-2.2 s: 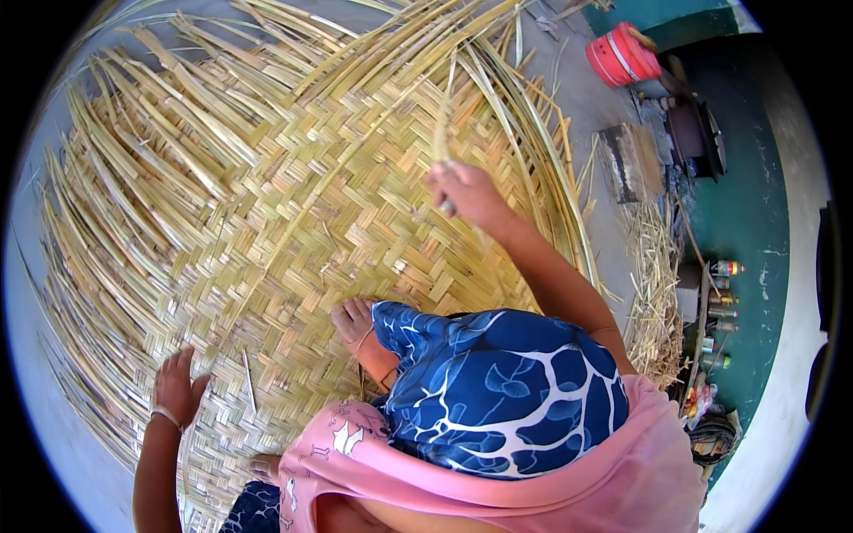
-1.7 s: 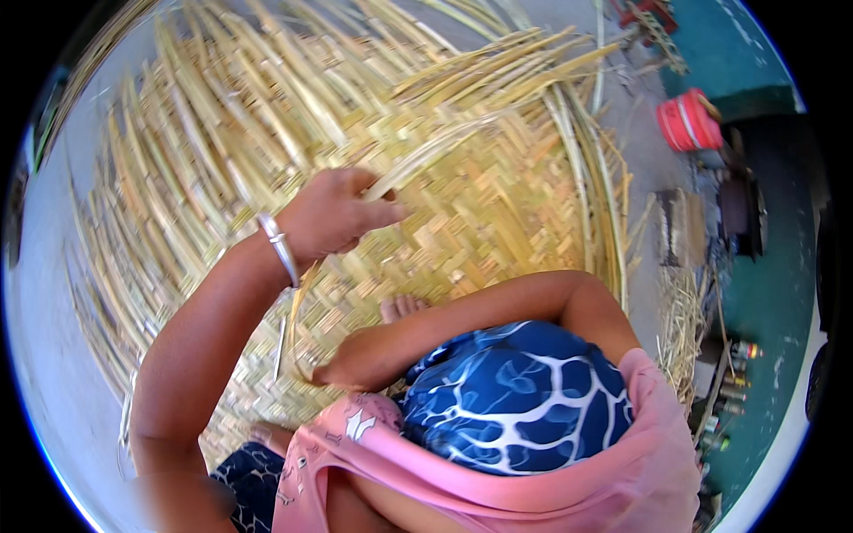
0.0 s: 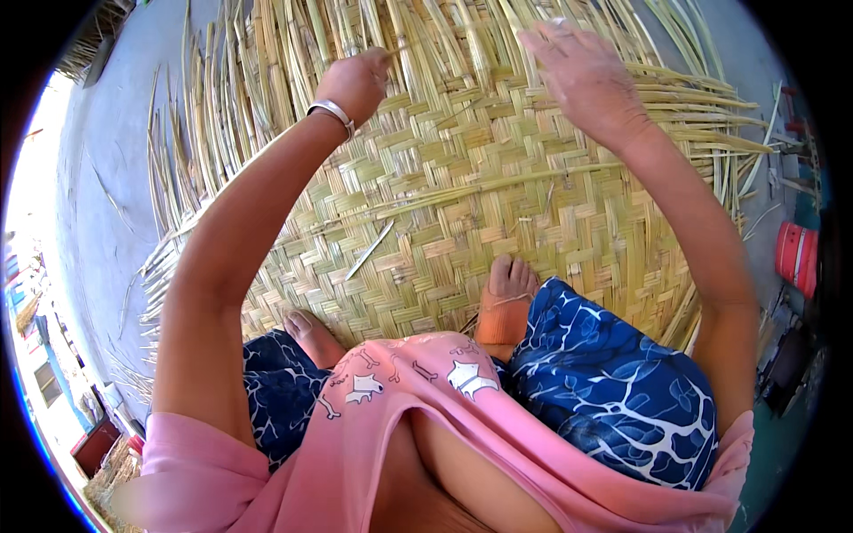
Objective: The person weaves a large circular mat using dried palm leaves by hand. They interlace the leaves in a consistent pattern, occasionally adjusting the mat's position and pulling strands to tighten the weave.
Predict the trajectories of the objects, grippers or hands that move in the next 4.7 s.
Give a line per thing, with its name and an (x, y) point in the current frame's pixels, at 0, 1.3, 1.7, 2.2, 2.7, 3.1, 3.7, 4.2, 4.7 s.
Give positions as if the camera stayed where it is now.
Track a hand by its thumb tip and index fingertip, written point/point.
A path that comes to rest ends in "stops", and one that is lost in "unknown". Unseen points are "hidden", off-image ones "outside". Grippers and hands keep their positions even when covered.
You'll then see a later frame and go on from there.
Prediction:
long dried leaf strip: (213, 204) (212, 225) (208, 233) (370, 80) (368, 165) (371, 169) (362, 179) (374, 187) (366, 157)
left hand: (384, 72)/(382, 68) (388, 22)/(388, 32) (384, 32)/(378, 31) (387, 23)/(382, 30) (365, 29)/(374, 32) (368, 19)/(385, 19) (398, 16)/(405, 20) (407, 14)/(408, 15) (423, 28)/(431, 22)
right hand: (545, 68)/(527, 39) (450, 34)/(457, 35) (439, 34)/(451, 31) (430, 37)/(435, 35) (441, 40)/(452, 24) (419, 9)/(421, 7) (419, 8)/(418, 11) outside outside

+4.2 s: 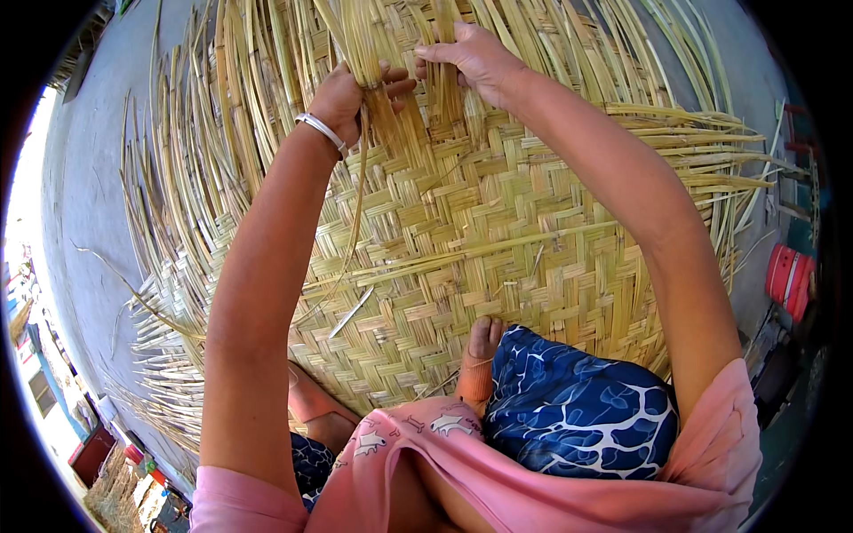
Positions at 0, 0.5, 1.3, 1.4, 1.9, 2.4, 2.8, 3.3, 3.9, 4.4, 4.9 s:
long dried leaf strip: (350, 253) (342, 227) (227, 212) (234, 196) (315, 142) (295, 149) (309, 144) (272, 182) (331, 155) stops
wide dried leaf strip: hidden hidden outside outside (642, 102) (627, 97) (601, 80) (608, 96) (632, 93) (650, 112) (650, 112)
bunch of dried leaf strips: (363, 40) (381, 13) outside outside hidden hidden hidden hidden hidden hidden hidden
left hand: (384, 60)/(385, 56) (402, 80)/(410, 67) (361, 116)/(362, 116) (362, 115)/(361, 116) (352, 116)/(353, 121) (327, 132)/(320, 142) (341, 126)/(326, 133) (359, 138)/(348, 133) (500, 109)/(475, 102) (474, 81)/(450, 81) (471, 81)/(454, 76)
right hand: (414, 43)/(413, 42) (394, 25)/(386, 32) (492, 31)/(497, 20) (522, 39)/(528, 32) (606, 90)/(597, 91) (571, 81)/(562, 82) (535, 79)/(524, 81) (544, 97)/(540, 104) (551, 92)/(540, 94) (512, 69)/(501, 56) (491, 74)/(494, 72)

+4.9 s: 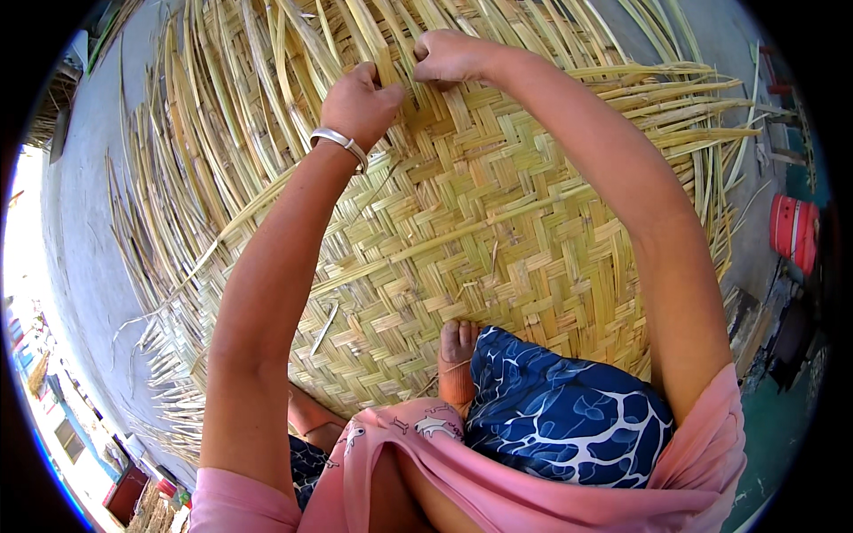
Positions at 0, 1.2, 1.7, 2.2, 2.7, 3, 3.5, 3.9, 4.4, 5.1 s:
long dried leaf strip: (277, 184) (266, 202) (265, 199) (266, 195) (278, 180) (274, 182) (279, 175) (295, 171) stops
wide dried leaf strip: (593, 73) (435, 32) (487, 29) (544, 48) (501, 50) (521, 55) (557, 61) (577, 52) (612, 67) (612, 67)
left hand: (395, 88)/(380, 87) (418, 109)/(412, 99) (425, 107)/(420, 99) (399, 95)/(405, 85) (396, 111)/(389, 101) (401, 128)/(374, 126) (391, 129)/(374, 119) (477, 92)/(463, 74) (458, 69)/(441, 83) (456, 65)/(451, 79)
right hand: (413, 76)/(419, 73) (442, 45)/(456, 56) (494, 28)/(493, 35) (479, 57)/(470, 57) (467, 89)/(458, 88) (466, 85)/(456, 86) (504, 65)/(495, 63) (575, 43)/(545, 47) (462, 36)/(470, 28) (457, 43)/(459, 40)

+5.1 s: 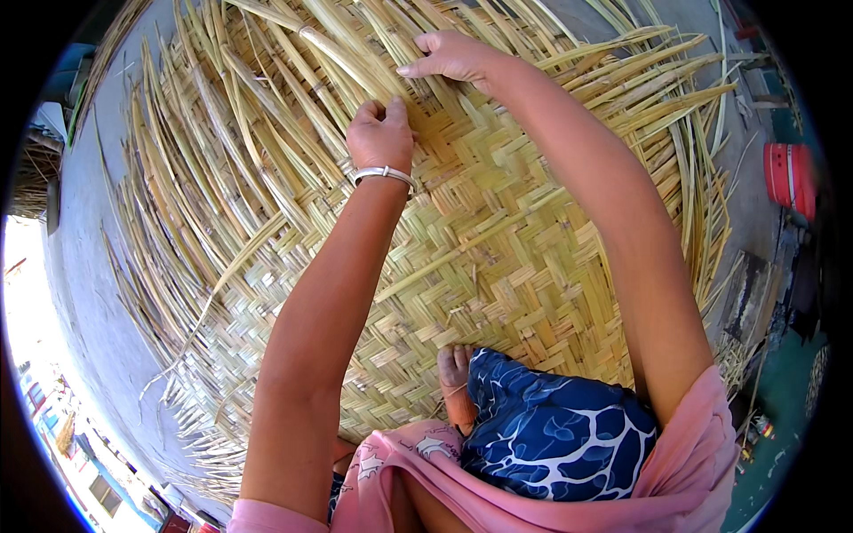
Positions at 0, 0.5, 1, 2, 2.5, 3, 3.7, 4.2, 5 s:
long dried leaf strip: (271, 229) (275, 223) (274, 225) (228, 250) (245, 266) (229, 285) (239, 171) (223, 197) (208, 162)
wide dried leaf strip: (560, 59) (484, 28) (517, 47) hidden hidden hidden hidden hidden hidden
left hand: (402, 96)/(401, 111) (415, 107)/(411, 102) (395, 124)/(395, 111) (204, 267)/(207, 256) (231, 272)/(235, 268) (175, 270)/(196, 268) (232, 204)/(235, 190) (233, 195)/(233, 201) (220, 202)/(236, 195)
right hand: (397, 74)/(402, 68) (446, 50)/(443, 45) (484, 76)/(481, 72) (360, 163)/(341, 163) (334, 186)/(317, 187) (283, 240)/(268, 230) (259, 221)/(272, 210) (256, 231)/(269, 221) (265, 231)/(265, 215)

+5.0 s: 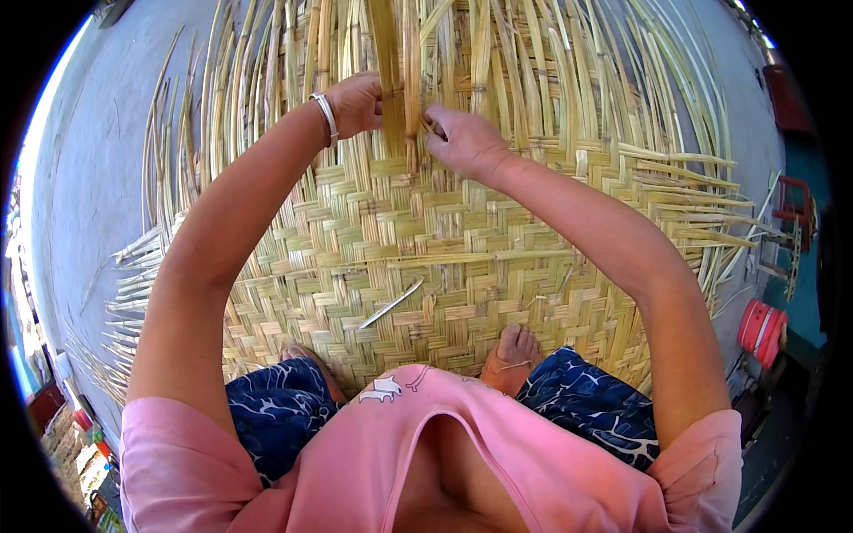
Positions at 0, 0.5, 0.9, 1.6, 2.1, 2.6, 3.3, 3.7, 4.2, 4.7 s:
long dried leaf strip: (426, 40) (321, 102) (296, 169) (235, 195) (356, 85) (363, 85) (357, 89) (370, 89) (372, 81) (278, 114)
left hand: (401, 79)/(409, 87) (323, 103)/(328, 102) (305, 164)/(311, 169) (190, 173)/(198, 170) (283, 99)/(283, 89) (316, 124)/(310, 121) (321, 116)/(328, 105) (344, 91)/(350, 98) (337, 108)/(352, 103) (271, 114)/(275, 100)
right hand: (431, 136)/(434, 124) (426, 138)/(426, 128) (452, 153)/(435, 146) (341, 164)/(350, 155) (355, 131)/(372, 124) (362, 134)/(378, 128) (359, 138)/(375, 133) (361, 129)/(368, 125) (363, 120)/(369, 119) (369, 144)/(362, 130)

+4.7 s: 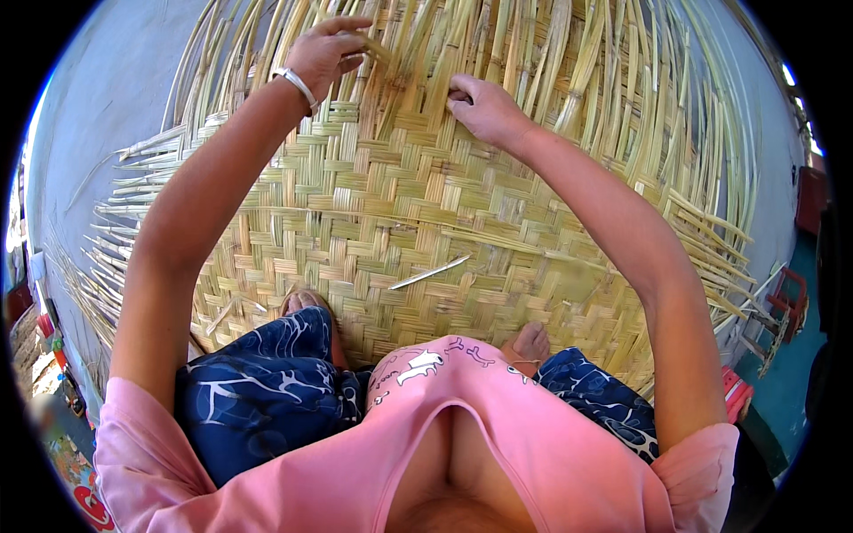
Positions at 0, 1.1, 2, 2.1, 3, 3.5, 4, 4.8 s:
long dried leaf strip: (367, 43) (185, 123) (201, 115) (202, 112) (210, 178) (192, 86) (228, 57) hidden
thin pale green leaf strip: hidden hidden (121, 163) (118, 164) (72, 147) (597, 187) (357, 216) (357, 216)
left hand: (360, 40)/(366, 28) (89, 143)/(98, 137) (96, 172)/(99, 166) (89, 176)/(91, 171) (194, 92)/(213, 83) (60, 108)/(70, 103) (130, 89)/(136, 87) (296, 61)/(289, 61)
right hand: (453, 104)/(445, 88) (481, 134)/(463, 110) (483, 133)/(478, 108) (481, 127)/(478, 104) (148, 139)/(145, 145) (516, 87)/(506, 83) (288, 187)/(300, 174) (359, 82)/(377, 89)

